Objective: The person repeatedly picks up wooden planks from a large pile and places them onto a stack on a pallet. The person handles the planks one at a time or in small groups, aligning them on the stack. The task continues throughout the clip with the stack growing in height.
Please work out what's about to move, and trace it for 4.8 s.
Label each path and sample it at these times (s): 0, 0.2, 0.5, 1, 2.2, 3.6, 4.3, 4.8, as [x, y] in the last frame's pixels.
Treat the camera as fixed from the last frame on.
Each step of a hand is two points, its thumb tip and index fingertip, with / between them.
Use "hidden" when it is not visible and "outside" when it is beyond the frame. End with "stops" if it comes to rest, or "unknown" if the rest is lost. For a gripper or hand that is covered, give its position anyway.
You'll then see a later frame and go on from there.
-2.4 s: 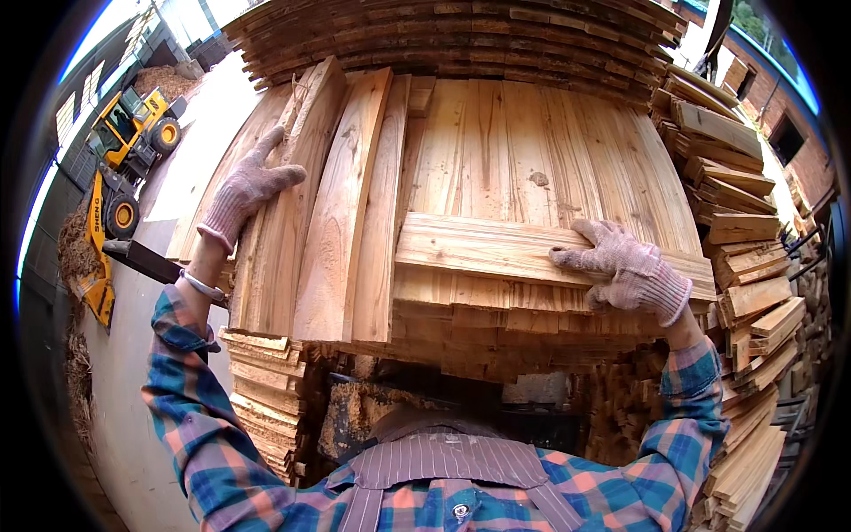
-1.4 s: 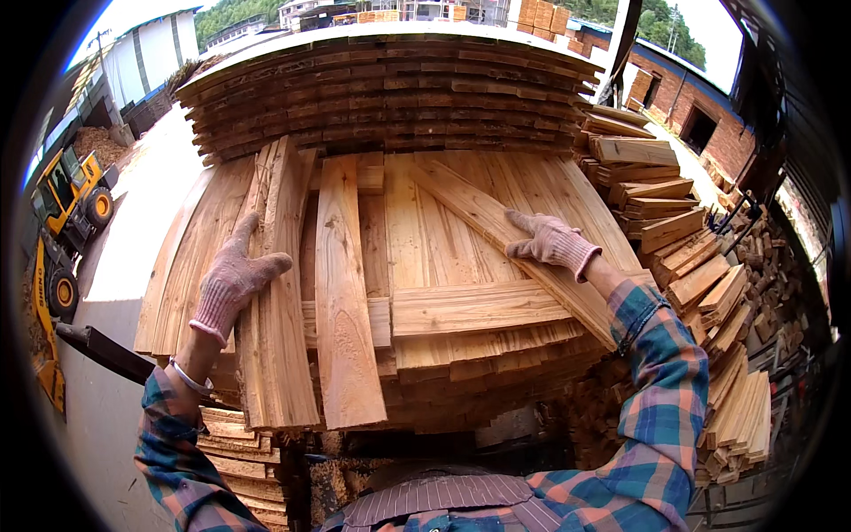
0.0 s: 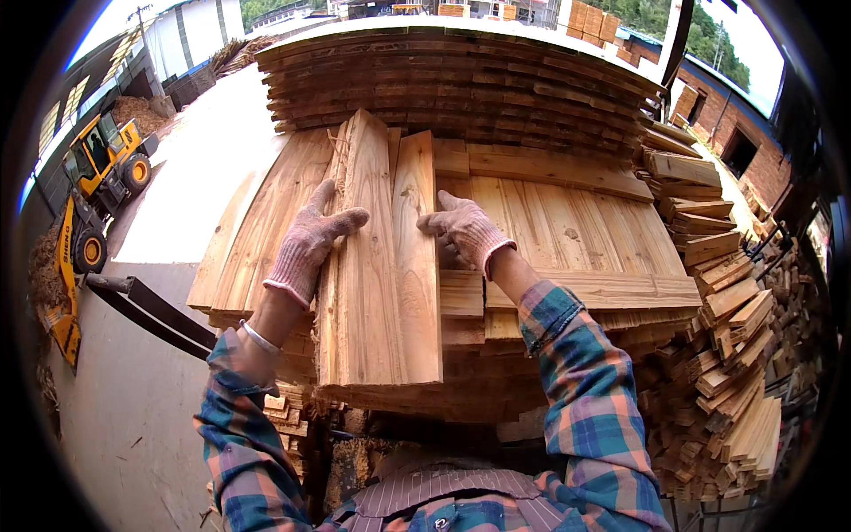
bundle of rough-edged planks: [362, 246] [393, 248] [462, 247] [426, 247] [438, 247] stops
reddish wooden plank: [418, 253] [461, 246] [558, 248] [487, 243] [516, 226] [502, 216] [343, 137] [376, 128]
left hand: [364, 213]/[331, 190] [383, 201]/[358, 185] [432, 219]/[433, 210] [416, 206]/[401, 187] [337, 214]/[329, 182] [244, 207]/[230, 214] [244, 216]/[232, 222] [245, 196]/[239, 207]
right hand: [420, 225]/[426, 204] [465, 200]/[464, 182] [570, 225]/[565, 206] [525, 230]/[512, 211] [530, 207]/[545, 193] [495, 205]/[515, 171] [364, 150]/[344, 133] [381, 174]/[356, 142]

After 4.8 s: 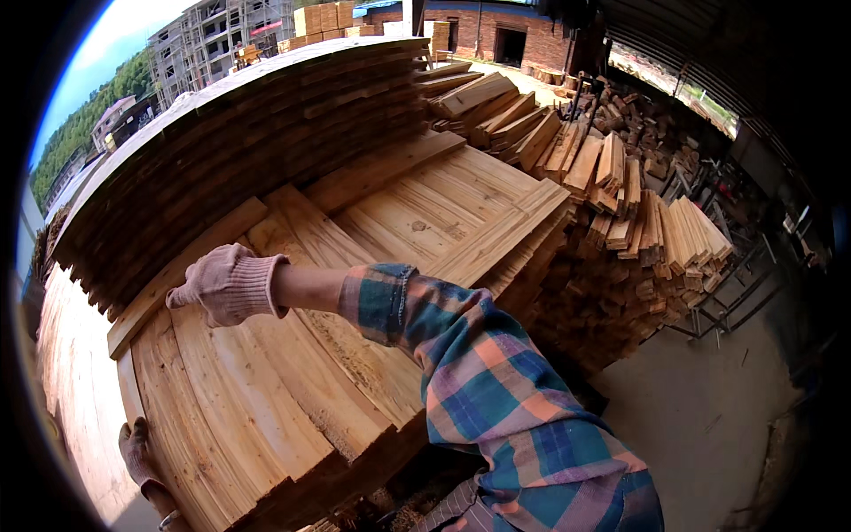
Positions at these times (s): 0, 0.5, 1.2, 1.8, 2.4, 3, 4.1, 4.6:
reddish wooden plank: [183, 270] hidden hidden hidden hidden [168, 288] stops
bundle of pale planks: [681, 229] [681, 229] [681, 229] [671, 217] [676, 257] [659, 294] [273, 412] [280, 416]
pale wooden planks: hidden hidden hidden hidden hidden hidden [366, 241] [409, 213]
left hand: [136, 417]/[141, 430] [442, 414]/[418, 353] [633, 209]/[622, 185] [653, 223]/[658, 232] [675, 262]/[657, 257] [669, 306]/[658, 291] [257, 437]/[254, 417] [262, 439]/[271, 412]
right hand: [218, 312]/[176, 298] [590, 311]/[589, 287] [676, 276]/[681, 260] [673, 232]/[680, 220] [698, 289]/[687, 281] [686, 300]/[670, 294] [368, 222]/[372, 207] [405, 222]/[402, 162]

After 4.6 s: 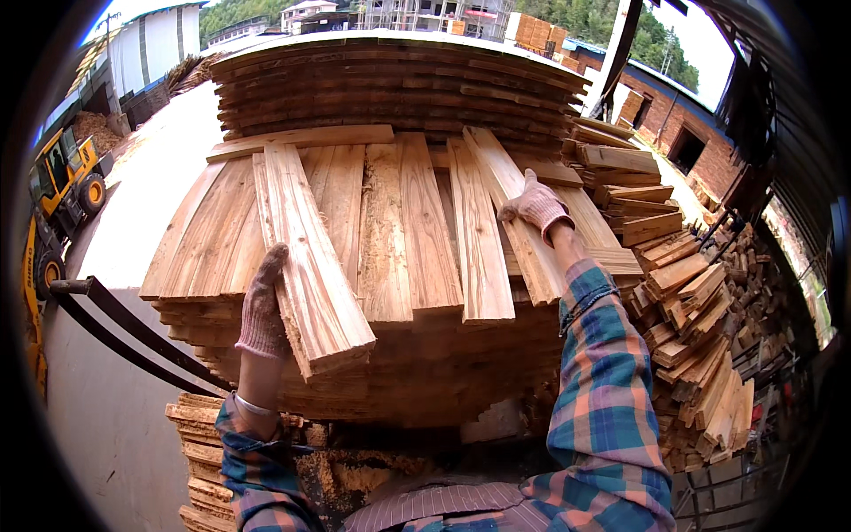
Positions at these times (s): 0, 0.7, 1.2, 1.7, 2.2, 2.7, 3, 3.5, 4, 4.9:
bundle of pale planks: [306, 253] [311, 254] [303, 252] [244, 243] [233, 268] [257, 270] [292, 260] [285, 267] [323, 273] [323, 273]
pale wooden planks: [516, 213] [547, 231] [532, 228] stops
long wooden plank: hidden hidden hidden hidden hidden [446, 186] [568, 216] [542, 236] [565, 223] hidden
left hand: [280, 251]/[303, 251] [280, 258]/[301, 255] [295, 248]/[305, 234] [281, 231]/[283, 226] [273, 316]/[279, 304] [322, 301]/[300, 238] [325, 297]/[311, 238] [310, 295]/[292, 245] [314, 282]/[302, 243] [729, 424]/[717, 427]
right hand: [507, 216]/[536, 171] [533, 229]/[548, 210] [498, 328]/[487, 285] [414, 286]/[396, 184] [372, 289]/[328, 229] [548, 273]/[541, 218] [590, 295]/[598, 270] [542, 227]/[553, 225] [565, 260]/[573, 235] [726, 436]/[747, 424]

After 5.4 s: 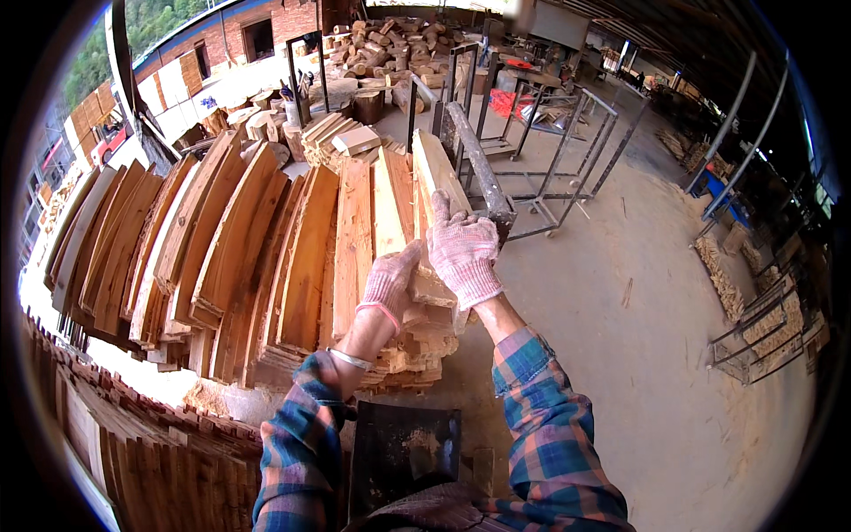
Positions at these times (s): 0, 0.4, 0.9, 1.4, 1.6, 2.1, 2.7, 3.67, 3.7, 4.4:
bundle of wooden planks: [432, 213] [392, 350] [405, 389] [355, 489] outside hidden hidden hidden hidden hidden
bark-edged wooden plank: hidden hidden hidden hidden hidden [82, 414] [90, 415] [99, 379] [96, 382] outside
left hand: [415, 243]/[420, 260] [398, 381]/[407, 371] [379, 405]/[406, 395] [389, 501]/[390, 458] outside/[278, 498] unknown
right hand: [439, 231]/[449, 195] [441, 402]/[480, 314] [495, 408]/[487, 388] [446, 466]/[429, 435] [347, 523]/[325, 472] unknown

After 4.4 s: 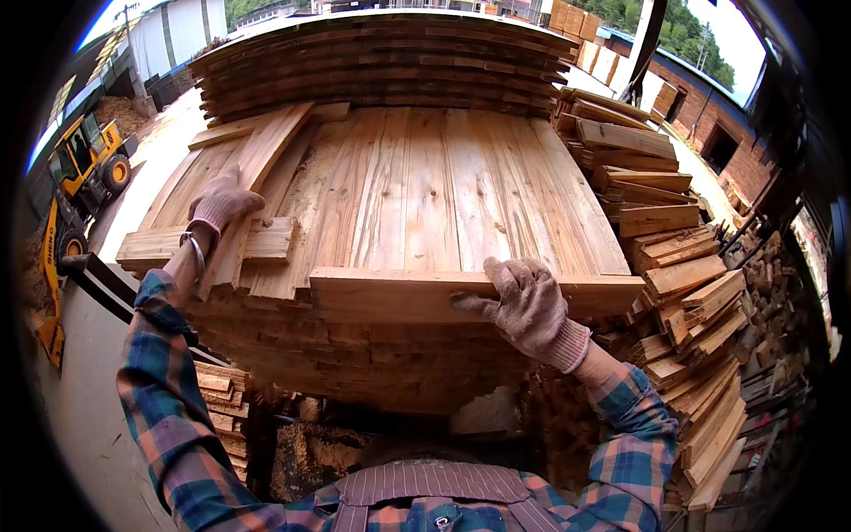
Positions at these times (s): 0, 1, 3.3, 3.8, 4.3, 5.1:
bundle of wooden planks: [253, 186] [252, 195] [168, 184] stops
bark-edged wooden plank: [472, 295] [443, 234] [474, 233] stops
bundle of wooden planks: hidden hidden [672, 278] [698, 293] [709, 299] [616, 373]
left hand: [256, 205]/[232, 170] [263, 204]/[234, 182] [136, 164]/[137, 160] [540, 393]/[537, 315] [695, 308]/[689, 267] [513, 465]/[499, 408]
right hand: [467, 307]/[491, 264] [449, 239]/[436, 190] [237, 256]/[247, 240] [605, 254]/[600, 224] [683, 402]/[696, 393] [616, 403]/[599, 374]

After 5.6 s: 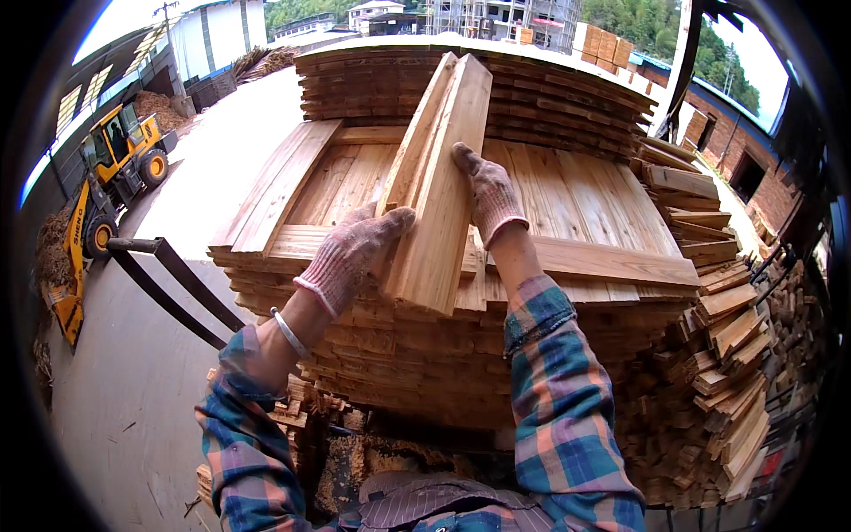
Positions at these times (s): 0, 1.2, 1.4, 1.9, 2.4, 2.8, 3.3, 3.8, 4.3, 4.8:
bundle of wooden planks: [436, 180] [362, 197] [399, 190] [400, 209] [379, 190] [379, 190] hidden hidden hidden hidden
bundle of thick planks: hidden hidden hidden hidden [740, 335] [740, 335] [733, 336] [740, 338] [752, 356] [717, 379]
left hand: [414, 221]/[392, 222] [261, 169]/[246, 168] [245, 179]/[228, 185] [263, 186]/[261, 193] unknown
right hand: [456, 155]/[453, 158] [346, 193]/[382, 159] [370, 188]/[402, 168] [413, 212]/[412, 202] [387, 264]/[389, 240] [628, 399]/[641, 373] [732, 355]/[732, 362] [736, 360]/[735, 356] [744, 392]/[753, 377] [708, 417]/[718, 399]

